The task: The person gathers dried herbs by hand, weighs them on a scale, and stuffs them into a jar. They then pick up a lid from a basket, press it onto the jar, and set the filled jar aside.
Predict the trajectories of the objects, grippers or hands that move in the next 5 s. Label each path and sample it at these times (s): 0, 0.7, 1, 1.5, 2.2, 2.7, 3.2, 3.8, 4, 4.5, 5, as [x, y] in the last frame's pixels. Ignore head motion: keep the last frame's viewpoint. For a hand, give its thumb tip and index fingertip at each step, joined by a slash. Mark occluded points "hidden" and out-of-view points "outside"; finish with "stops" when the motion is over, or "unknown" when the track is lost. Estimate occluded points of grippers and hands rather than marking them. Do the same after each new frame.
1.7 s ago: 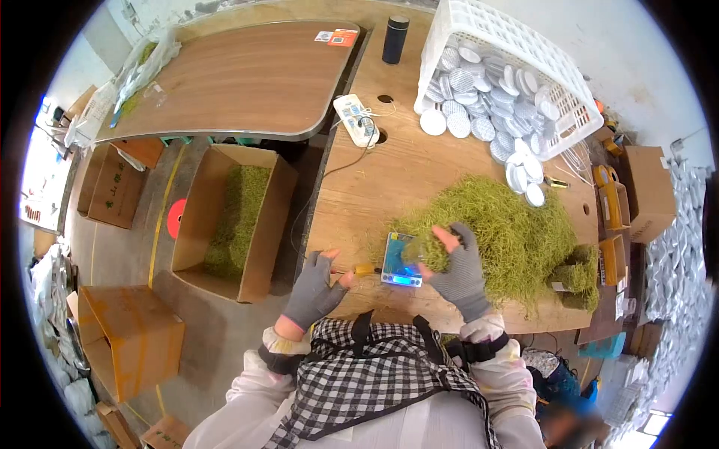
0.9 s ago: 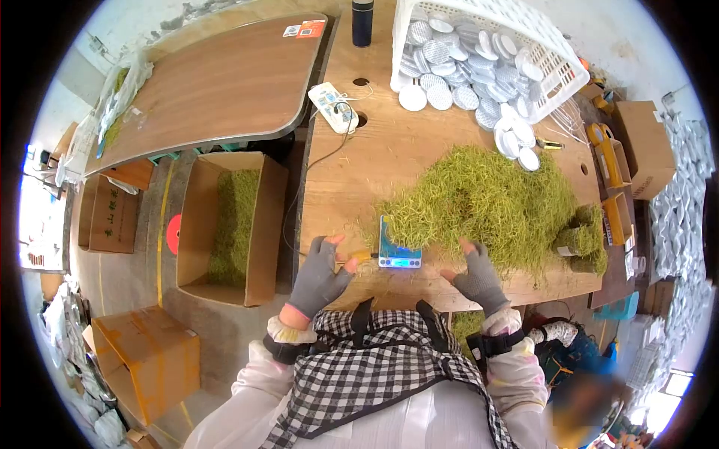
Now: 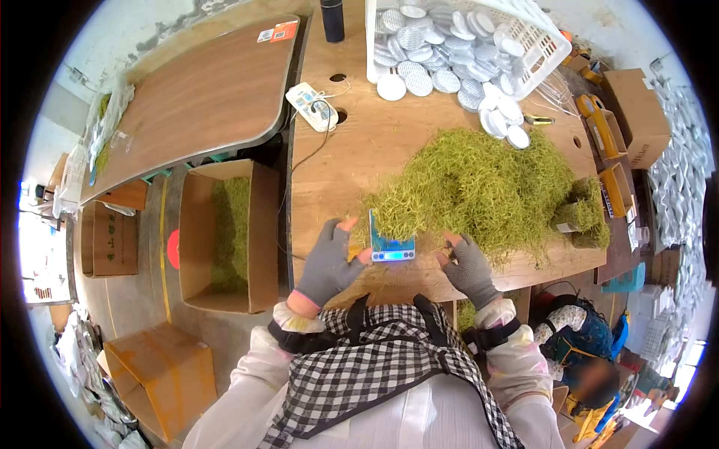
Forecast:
left hand: [367, 251]/[351, 217] [392, 222]/[394, 205] [392, 224]/[391, 211] [392, 225]/[391, 207] [363, 255]/[341, 210] [386, 239]/[374, 202] [386, 227]/[384, 204] [382, 227]/[380, 211] [383, 226]/[381, 208] [386, 227]/[378, 211] [382, 234]/[378, 217]
right hand: [439, 257]/[445, 237] [410, 223]/[412, 209] [410, 203]/[415, 191] [446, 191]/[451, 182] [426, 253]/[445, 210] [406, 243]/[417, 206] [406, 228]/[411, 210] [398, 198]/[405, 188] [404, 187]/[411, 179] [498, 138]/[510, 134] [501, 128]/[505, 129]

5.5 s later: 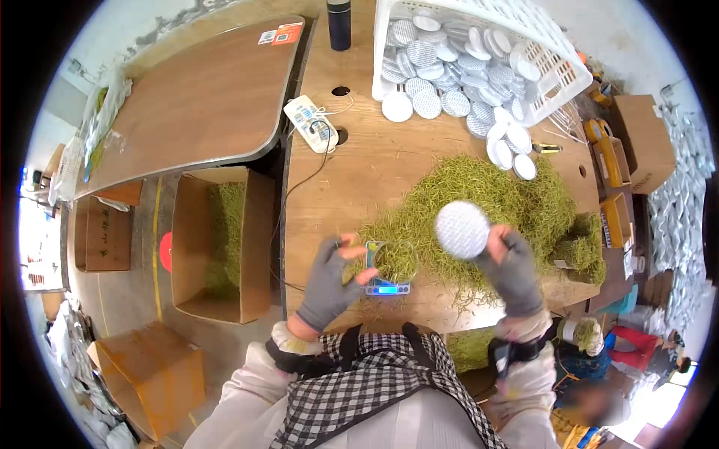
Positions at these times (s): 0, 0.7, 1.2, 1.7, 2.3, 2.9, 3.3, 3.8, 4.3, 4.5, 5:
clear labelled jar of dried herbs: [394, 262] [394, 262] [396, 260] [390, 258] [378, 269] [371, 265] [352, 284] [440, 306] [520, 311] [505, 322] [523, 329]
round silver jar lid: [463, 229] [409, 305] [436, 257] [404, 246] [384, 263] [416, 264] [404, 297] [494, 308] [532, 315] [546, 317] [581, 322]
left hand: [371, 269]/[363, 249] [381, 314]/[385, 285] [395, 290]/[374, 224] [398, 285]/[388, 234] [388, 285]/[379, 244] [338, 256]/[362, 239] [297, 259]/[334, 233] [426, 370]/[429, 281] [484, 338]/[480, 296] [502, 332]/[511, 300] [508, 397]/[527, 325]
right hand: [486, 233]/[482, 235] [394, 322]/[413, 274] [437, 243]/[429, 247] [388, 256]/[403, 226] [372, 279]/[375, 241] [389, 274]/[414, 220] [410, 306]/[429, 255] [516, 284]/[487, 257] [556, 330]/[556, 265] [548, 330]/[549, 255] [616, 308]/[577, 255]

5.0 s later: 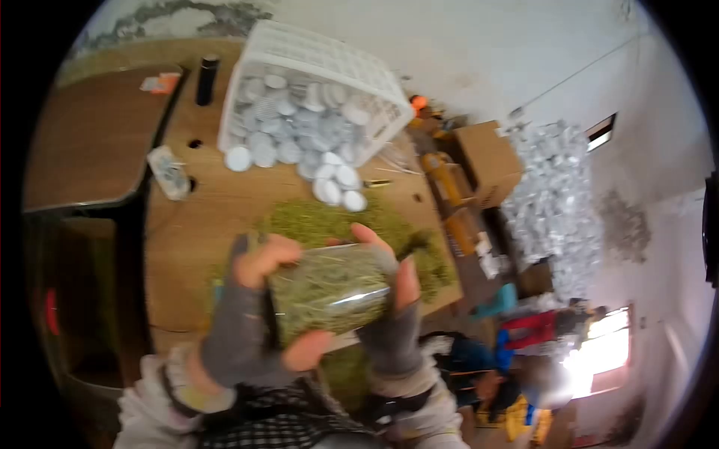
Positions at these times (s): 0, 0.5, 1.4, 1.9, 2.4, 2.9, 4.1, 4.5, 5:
clear labelled jar of dried herbs: [331, 294] [293, 314] [346, 356] outside hidden hidden hidden hidden hidden
round silver jar lid: [391, 283] [349, 311] [376, 364] hidden hidden hidden hidden hidden hidden
clear labelled jar of dried herbs: [417, 291] [417, 291] [417, 291] [417, 291] [417, 291] [423, 291] [286, 331] [296, 278] [280, 297]
left hand: [322, 335]/[298, 256] [243, 284]/[260, 258] [301, 325]/[296, 275] [266, 309]/[266, 290] [258, 310]/[248, 281] [232, 325]/[218, 298] [196, 331]/[179, 308] [208, 314]/[189, 287] [214, 282]/[199, 267]
right hand: [407, 253]/[358, 226] [355, 299]/[343, 258] [379, 348]/[366, 333] outside [408, 339]/[444, 325] [414, 295]/[438, 278] [282, 338]/[284, 307] [294, 287]/[309, 257] [277, 309]/[280, 278]

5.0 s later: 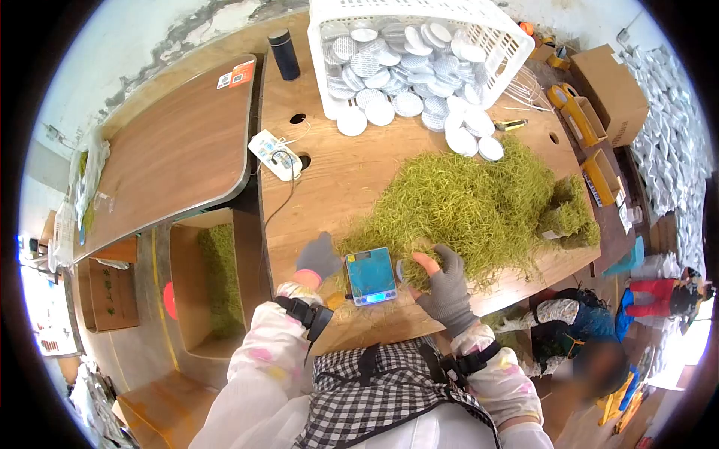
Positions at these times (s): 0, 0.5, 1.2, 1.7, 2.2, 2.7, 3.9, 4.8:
clear labelled jar of dried herbs: [417, 271] [427, 256] [379, 277] [374, 269] stops
left hand: [343, 256]/[325, 243] [405, 228]/[402, 216] [321, 281]/[312, 269] [308, 310]/[298, 298] [303, 310]/[294, 296] [333, 313]/[313, 282] [370, 304]/[334, 257] [367, 297]/[344, 251]
right hand: [413, 285]/[416, 252] [425, 266]/[439, 232] [377, 295]/[379, 257] [387, 303]/[404, 247] [372, 329]/[369, 324] [433, 288]/[440, 270] [467, 218]/[484, 193] [391, 297]/[402, 255]

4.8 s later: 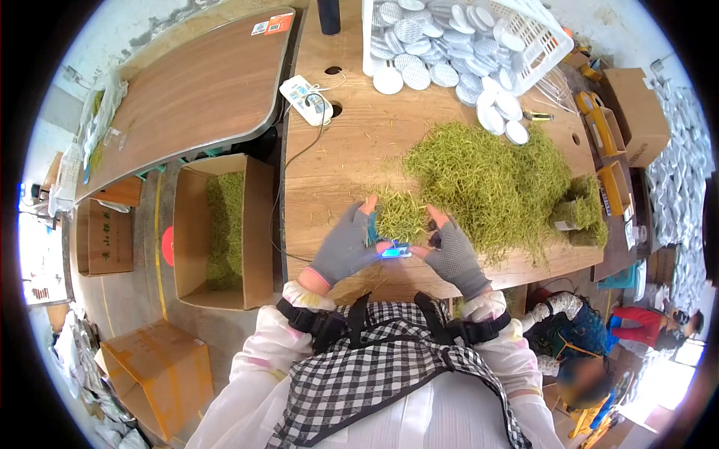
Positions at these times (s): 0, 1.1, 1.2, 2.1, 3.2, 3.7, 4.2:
round silver jar lid: [492, 121] [492, 121] [492, 121] [492, 121] [492, 121] [490, 119] [468, 138]
left hand: [389, 244]/[371, 194] [387, 243]/[373, 197] [380, 246]/[365, 201] [385, 225]/[384, 217] [373, 227]/[364, 208] [354, 226]/[347, 212] [358, 190]/[350, 180]
right hand: [411, 249]/[427, 208] [474, 179]/[490, 166] [461, 202]/[488, 173] [412, 226]/[409, 203] [482, 155]/[490, 145] [491, 128]/[495, 126] [498, 140]/[493, 143]

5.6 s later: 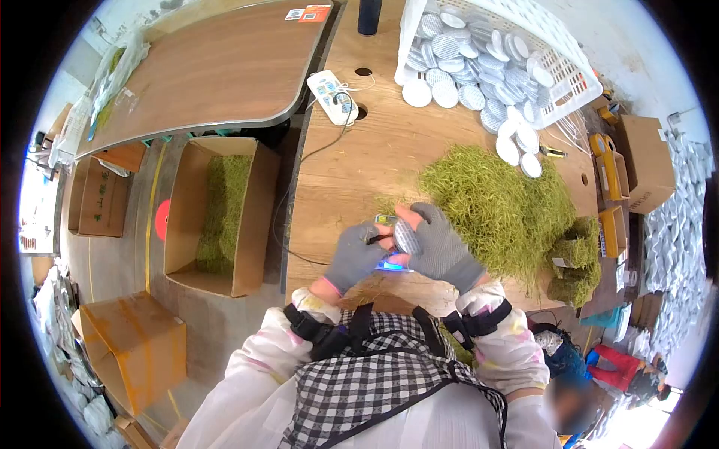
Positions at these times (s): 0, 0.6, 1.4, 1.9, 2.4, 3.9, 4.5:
clear labelled jar of dried herbs: [391, 244] [379, 246] [394, 250] [434, 251] [423, 235] hidden hidden
round silver jar lid: [407, 238] [411, 240] [448, 254] [496, 259] [472, 230] hidden hidden
left hand: [389, 239]/[389, 231] [347, 217]/[363, 218] [372, 219]/[377, 200] [434, 247]/[416, 198] [412, 213]/[435, 217] [420, 293]/[428, 265] [395, 272]/[392, 242]
right hand: [392, 253]/[402, 204] [383, 258]/[404, 201] [457, 233]/[449, 186] [510, 245]/[484, 196] [509, 255]/[517, 213] [460, 446]/outside [567, 296]/[594, 307]

